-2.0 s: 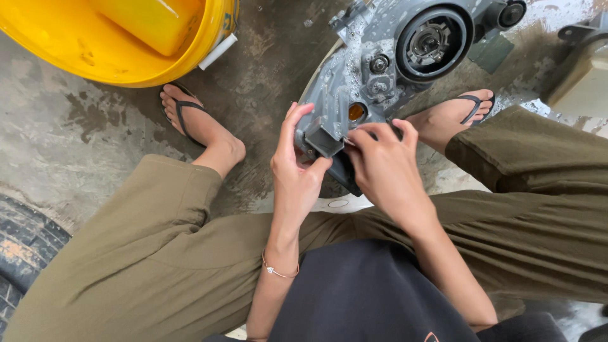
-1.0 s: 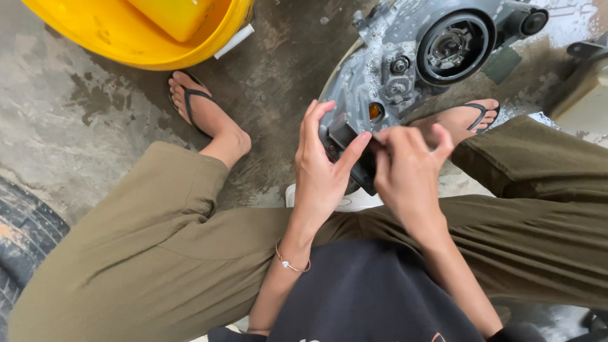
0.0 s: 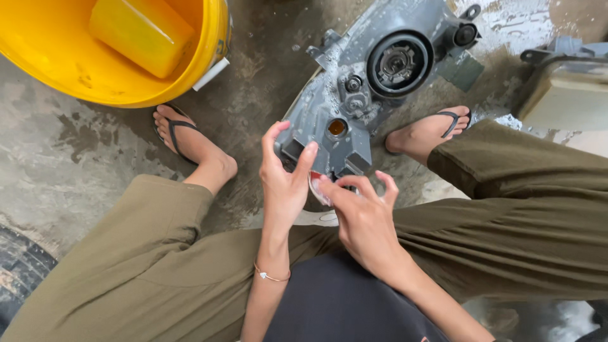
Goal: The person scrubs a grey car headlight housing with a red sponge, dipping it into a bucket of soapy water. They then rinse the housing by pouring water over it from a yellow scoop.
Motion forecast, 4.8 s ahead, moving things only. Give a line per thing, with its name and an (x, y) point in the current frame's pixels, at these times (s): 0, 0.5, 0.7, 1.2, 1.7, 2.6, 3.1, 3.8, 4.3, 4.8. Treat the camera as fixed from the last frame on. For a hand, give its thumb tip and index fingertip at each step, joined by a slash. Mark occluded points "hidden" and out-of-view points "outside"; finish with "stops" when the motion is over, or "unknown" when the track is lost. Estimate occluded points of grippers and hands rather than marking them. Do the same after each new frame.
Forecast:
grey car headlight housing: (366, 87) (375, 88) (381, 91) (384, 98) (378, 101) (384, 105) (375, 102) (372, 95) stops
red sponge: (320, 187) (356, 164) (352, 152) (343, 126) (317, 113) (322, 105) (327, 129) (332, 151) (334, 141) (321, 160)
left hand: (315, 146)/(286, 124) (312, 143)/(286, 120) (318, 146)/(291, 123) (320, 152)/(294, 127) (312, 152)/(286, 128) (322, 166)/(297, 138) (314, 159)/(290, 135) (312, 151)/(292, 135) (308, 147)/(289, 132) (314, 150)/(292, 134)
right hand: (337, 198)/(320, 189) (372, 173)/(354, 163) (336, 153)/(330, 128) (351, 131)/(347, 117) (330, 118)/(314, 120) (335, 117)/(319, 110) (336, 141)/(323, 133) (337, 157)/(332, 149) (351, 156)/(352, 153) (331, 170)/(318, 171)

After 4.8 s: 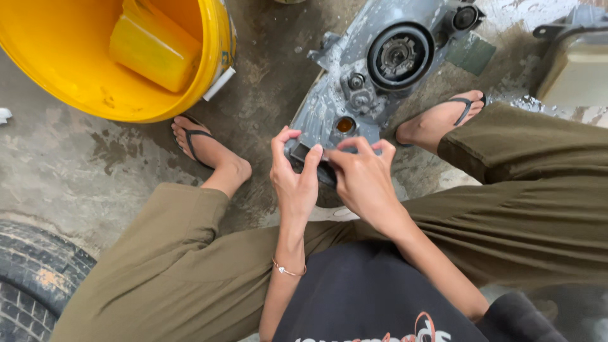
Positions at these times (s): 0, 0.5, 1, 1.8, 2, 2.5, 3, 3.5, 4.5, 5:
grey car headlight housing: (371, 85) (373, 87) (381, 89) (367, 87) (364, 83) (354, 77) (347, 74) stops
red sponge: (328, 156) (329, 156) (354, 148) (409, 133) (352, 166) (361, 153) (339, 143) (325, 126) (340, 135) (331, 120)
left hand: (317, 146)/(297, 133) (315, 148)/(297, 135) (321, 149)/(302, 134) (331, 149)/(288, 127) (316, 147)/(281, 127) (299, 130)/(266, 116) (286, 123)/(253, 108) (290, 121)/(257, 104) (294, 123)/(260, 106) (294, 123)/(261, 105)
right hand: (338, 165)/(325, 166) (336, 162)/(328, 163) (338, 167)/(331, 167) (401, 147)/(403, 130) (368, 169)/(349, 166) (369, 158)/(360, 151) (336, 146)/(341, 147) (320, 129)/(328, 130) (338, 138)/(341, 135) (333, 127)/(340, 123)

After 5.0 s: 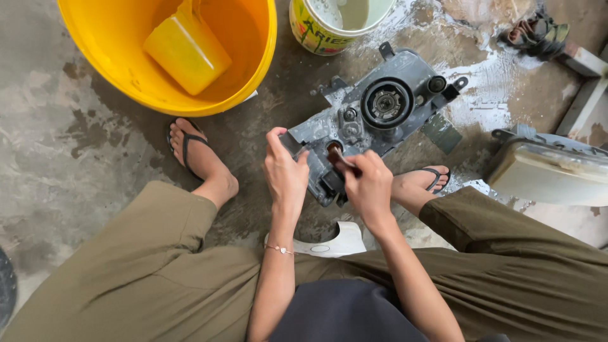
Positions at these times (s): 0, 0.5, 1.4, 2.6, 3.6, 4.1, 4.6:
red sponge: (340, 160) (339, 157) (347, 168) (358, 174) (344, 162) (378, 170) (362, 168)
right hand: (340, 166)/(348, 164) (337, 159)/(340, 158) (342, 167)/(351, 167) (349, 177)/(362, 177) (356, 155)/(350, 159) (382, 181)/(372, 171) (373, 181)/(360, 169)

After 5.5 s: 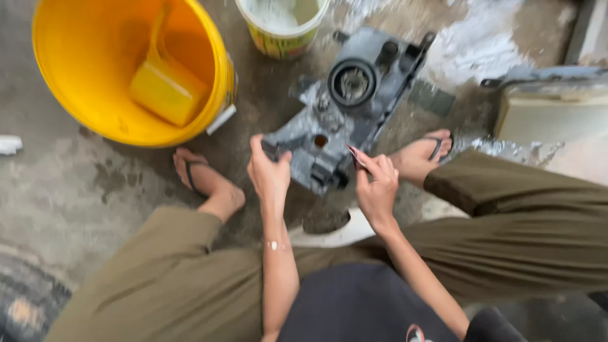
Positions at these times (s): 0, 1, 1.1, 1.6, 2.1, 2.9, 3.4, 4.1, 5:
red sponge: (357, 157) (319, 191) (355, 173) (351, 182) (317, 172) (313, 181) (329, 169) (324, 179) (349, 160)
left hand: (289, 154)/(266, 137) (281, 152)/(265, 138) (281, 152)/(261, 138) (262, 144)/(250, 150) (271, 155)/(268, 153) (285, 152)/(279, 148) (287, 156)/(278, 152) (289, 161)/(282, 158) (282, 161)/(272, 159)
right hand: (361, 165)/(353, 154) (335, 199)/(323, 189) (372, 184)/(363, 174) (359, 185)/(357, 176) (324, 179)/(320, 175) (320, 181)/(316, 179) (335, 170)/(333, 175) (323, 180)/(330, 177) (354, 150)/(356, 148)

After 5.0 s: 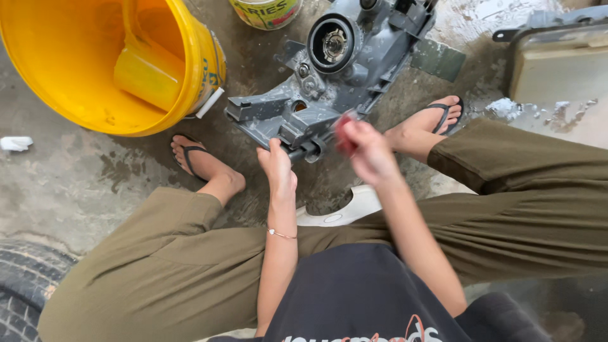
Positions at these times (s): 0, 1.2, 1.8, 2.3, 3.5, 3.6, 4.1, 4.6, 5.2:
grey car headlight housing: (329, 82) (328, 75) (331, 78) (330, 81) (315, 83) (320, 84) (323, 91) (314, 88) (314, 88)
red sponge: (345, 134) (395, 67) (375, 50) outside outside stops
yellow scoop: (150, 75) (150, 75) (150, 75) (150, 75) (164, 88) (147, 88) (134, 76) (433, 45) (463, 20)
left hand: (276, 140)/(267, 138) (267, 138)/(252, 130) (269, 138)/(257, 130) (274, 131)/(262, 127) (267, 127)/(252, 119) (269, 124)/(257, 120) (256, 124)/(241, 120) (236, 128)/(207, 127) (404, 63)/(417, 50)
right hand: (346, 123)/(348, 120) (404, 74)/(401, 49) (375, 65)/(373, 37) outside (166, 60)/(177, 63) (159, 72)/(172, 57) (188, 83)/(224, 85) (484, 76)/(502, 104) (476, 72)/(506, 70)

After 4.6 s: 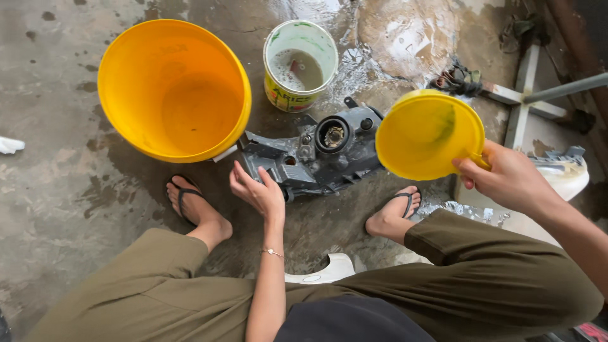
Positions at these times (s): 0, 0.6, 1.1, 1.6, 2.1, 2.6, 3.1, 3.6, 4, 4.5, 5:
yellow scoop: (429, 135) (442, 129) (437, 115) (433, 93) (424, 121) (375, 151) (329, 140) (274, 88) (184, 83) (163, 99) (319, 159)
left hand: (257, 169)/(235, 163) (388, 153)/(398, 147) (388, 153)/(390, 148) (379, 154)/(390, 147) (369, 174)/(383, 156) (348, 177)/(351, 182) (318, 163)/(318, 164) (322, 175)/(306, 168) (265, 168)/(243, 169) (159, 130)/(129, 135) (313, 162)/(335, 137)
right hand: (457, 159)/(468, 179) (447, 161)/(464, 165) (441, 149)/(455, 152) (433, 129)/(447, 131) (429, 166)/(438, 162) (395, 202)/(404, 192) (357, 177)/(361, 171) (322, 127)/(322, 120) (212, 96)/(215, 96) (196, 105)/(216, 98) (364, 143)/(349, 176)

